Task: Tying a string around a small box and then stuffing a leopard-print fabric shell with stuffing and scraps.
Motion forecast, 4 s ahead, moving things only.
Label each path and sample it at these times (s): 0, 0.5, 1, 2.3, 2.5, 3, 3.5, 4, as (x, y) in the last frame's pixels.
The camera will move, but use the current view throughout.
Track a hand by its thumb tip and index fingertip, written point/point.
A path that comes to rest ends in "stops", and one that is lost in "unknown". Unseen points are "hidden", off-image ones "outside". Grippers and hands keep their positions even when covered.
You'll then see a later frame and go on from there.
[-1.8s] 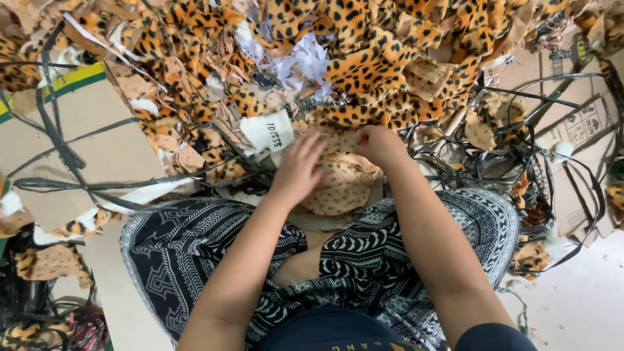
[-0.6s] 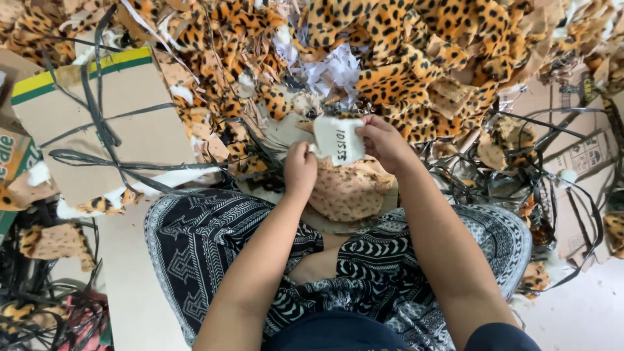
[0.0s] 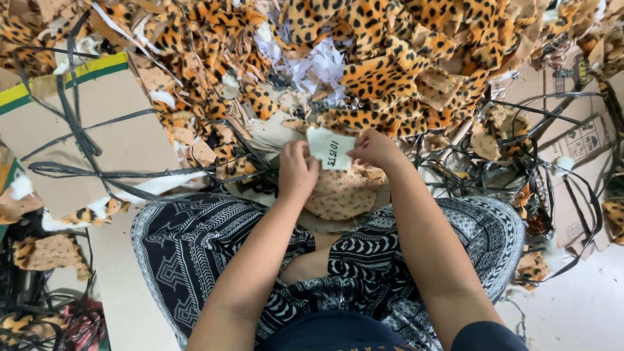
white fabric piece with handwritten numbers: (331, 149) (319, 147) (309, 144) (316, 137) (318, 140) (317, 141) (310, 139) (315, 138)
tan spotted fabric shell: (343, 190) (339, 180) (336, 171) stops
large crumpled leopard-print fabric: (395, 83) (395, 83) (395, 83) (394, 64) (411, 53) (395, 37) (396, 66) (396, 66)
handful of small mixed scraps: hidden hidden hidden hidden hidden (293, 83) (284, 70) (312, 48)
left hand: (309, 159)/(306, 148) (296, 154)/(293, 148) (276, 139)/(275, 129) (351, 173)/(344, 138) (350, 187)/(346, 149) (355, 184)/(345, 151) (347, 179)/(342, 152) (348, 171)/(343, 145)
right hand: (351, 157)/(359, 148) (389, 158)/(388, 160) (328, 139)/(324, 134) (342, 112)/(368, 72) (352, 101)/(376, 69) (360, 75)/(365, 72) (292, 80)/(284, 68) (310, 69)/(316, 57)

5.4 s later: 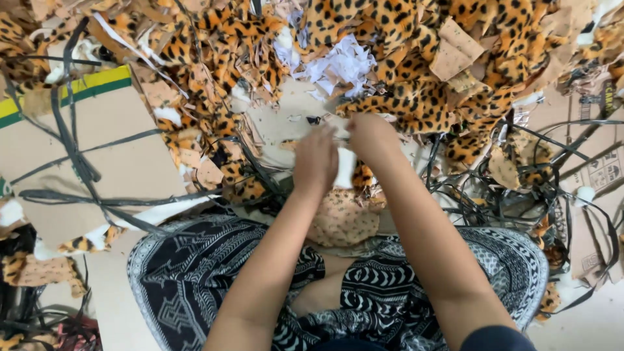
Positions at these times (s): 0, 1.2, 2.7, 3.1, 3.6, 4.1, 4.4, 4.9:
leopard-print fabric patch: hidden (342, 105) (358, 203) (354, 201) (362, 195) (355, 192) (359, 202) (355, 194)
left hand: (338, 146)/(338, 130) (335, 115)/(324, 93) (341, 187)/(331, 169) (322, 187)/(320, 178) (342, 193)/(341, 172) (320, 192)/(321, 179) (325, 184)/(322, 179) (328, 170)/(329, 162)
right hand: (356, 138)/(350, 130) (345, 112)/(343, 92) (341, 183)/(340, 170) (336, 192)/(337, 167) (349, 163)/(349, 159) (357, 164)/(350, 156) (344, 180)/(339, 163) (337, 164)/(340, 153)

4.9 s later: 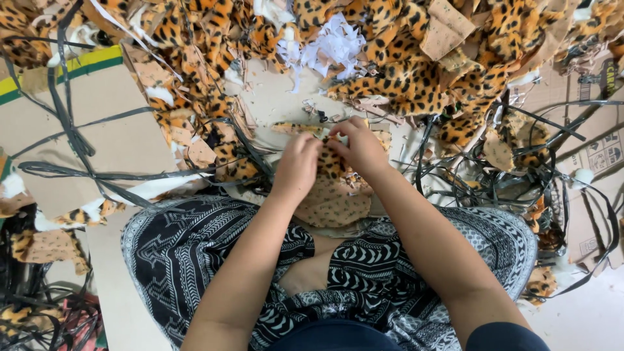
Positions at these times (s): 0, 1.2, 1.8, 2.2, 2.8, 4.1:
leopard-print fabric patch: (331, 161) (321, 146) stops
narrow leopard-print scrap: hidden (270, 41) (294, 98) (308, 98) (358, 74) (358, 121)
lavender-white shredded fabric bunch: hidden outside (290, 39) (293, 52) stops
left hand: (318, 150)/(319, 142) (334, 152)/(333, 128) (284, 114)/(283, 101) (304, 98)/(304, 91) (277, 97)/(252, 83) (346, 150)/(348, 141)
right hand: (328, 144)/(331, 134) (293, 76)/(278, 60) (311, 101)/(305, 101) (313, 109)/(301, 72) (349, 83)/(345, 64) (343, 131)/(347, 125)

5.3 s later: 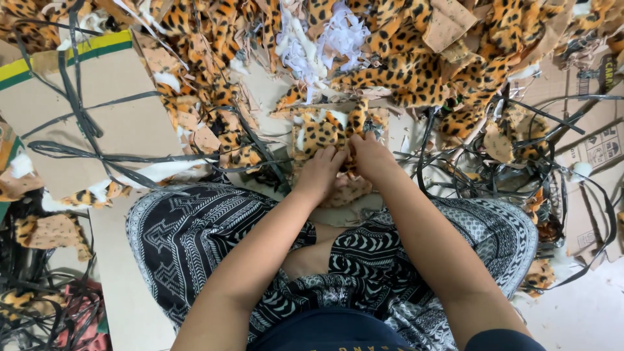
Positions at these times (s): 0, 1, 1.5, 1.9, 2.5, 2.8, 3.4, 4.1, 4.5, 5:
narrow leopard-print scrap: (355, 137) (344, 120) stops
lavender-white shredded fabric bunch: (298, 49) (295, 40) (303, 10) (307, 19) (279, 42) (271, 47) (267, 52) stops
white fluffy stuffing strip: (307, 47) (307, 47) (307, 47) (307, 47) (307, 47) (307, 47) (297, 36) (320, 147) (315, 153) (319, 155)
tiny leopard-print scrap: hidden hidden (310, 35) (325, 58) (353, 45) (352, 34) hidden hidden hidden hidden
left hand: (345, 185)/(344, 155) (298, 84)/(286, 68) (301, 39)/(298, 36) (305, 44)/(307, 46) (259, 59)/(259, 65) (249, 65)/(244, 60) (274, 39)/(278, 53) (319, 141)/(322, 149) (310, 159)/(303, 148) (316, 169)/(312, 150)
right hand: (355, 169)/(355, 151) (314, 84)/(302, 65) (307, 46)/(311, 25) (315, 68)/(314, 53) (347, 46)/(347, 36) (344, 37)/(345, 26) (301, 39)/(306, 37) (339, 166)/(342, 159) (333, 157)/(345, 142) (330, 133)/(321, 130)

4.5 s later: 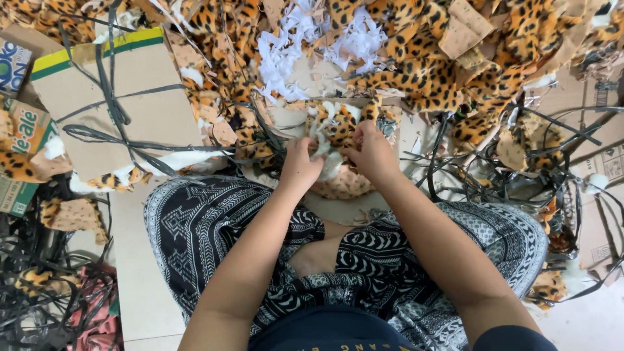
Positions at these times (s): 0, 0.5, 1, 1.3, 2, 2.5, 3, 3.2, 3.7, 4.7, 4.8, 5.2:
white fluffy stuffing strip: (327, 151) (330, 151) (324, 151) (324, 150) (336, 165) (332, 154) hidden hidden hidden (329, 156) stops
ragged leopard-print scrap: hidden hidden hidden hidden hidden hidden (249, 100) (254, 95) (240, 88) (271, 63) (283, 40) (368, 97)
left hand: (321, 156)/(315, 146) (327, 166)/(323, 148) (331, 169)/(319, 152) (332, 166)/(325, 152) (330, 159)/(327, 157) (328, 129)/(328, 128) (265, 128)/(257, 122) (268, 138)/(262, 130) (266, 142)/(262, 131) (274, 115)/(279, 103) (288, 100)/(294, 95) (355, 114)/(338, 72)
right hand: (344, 156)/(356, 142) (343, 132)/(334, 128) (325, 123)/(321, 121) (324, 117)/(330, 118) (335, 152)/(336, 152) (333, 127)/(330, 124) (256, 101)/(252, 89) (259, 102)/(258, 89) (254, 104)/(234, 96) (292, 51)/(283, 58) (304, 39)/(300, 48) (378, 106)/(375, 96)

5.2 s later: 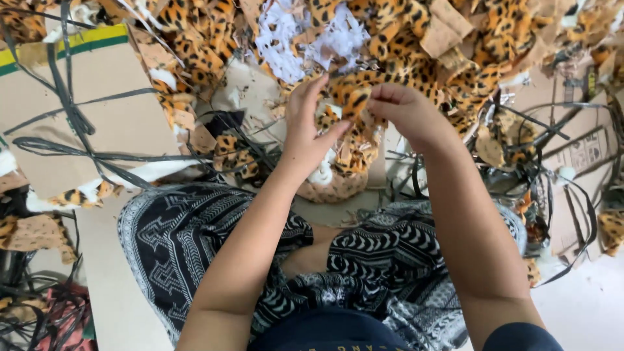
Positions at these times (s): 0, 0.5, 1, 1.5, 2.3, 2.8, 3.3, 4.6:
tan spotted fabric shell: (336, 186) (336, 186) (336, 186) (336, 186) (344, 182) (308, 185) (316, 188) (316, 188)
ragged leopard-print scrap: (355, 99) (372, 140) (360, 166) (362, 170) (352, 163) (360, 152) stops
oblong leopard-print scrap: hidden hidden hidden hidden hidden hidden (459, 126) (384, 172)
left hand: (345, 119)/(326, 76) (373, 149)/(365, 133) (366, 180)/(354, 154) (347, 177)/(351, 171) (342, 186)/(341, 184) (369, 184)/(366, 181) (452, 129)/(444, 123) (380, 189)/(370, 176)
right hand: (367, 110)/(364, 100) (384, 142)/(378, 130) (359, 181)/(357, 152) (376, 174)/(383, 159) (363, 174)/(369, 171) (390, 153)/(388, 149) (457, 127)/(464, 142) (398, 168)/(393, 156)

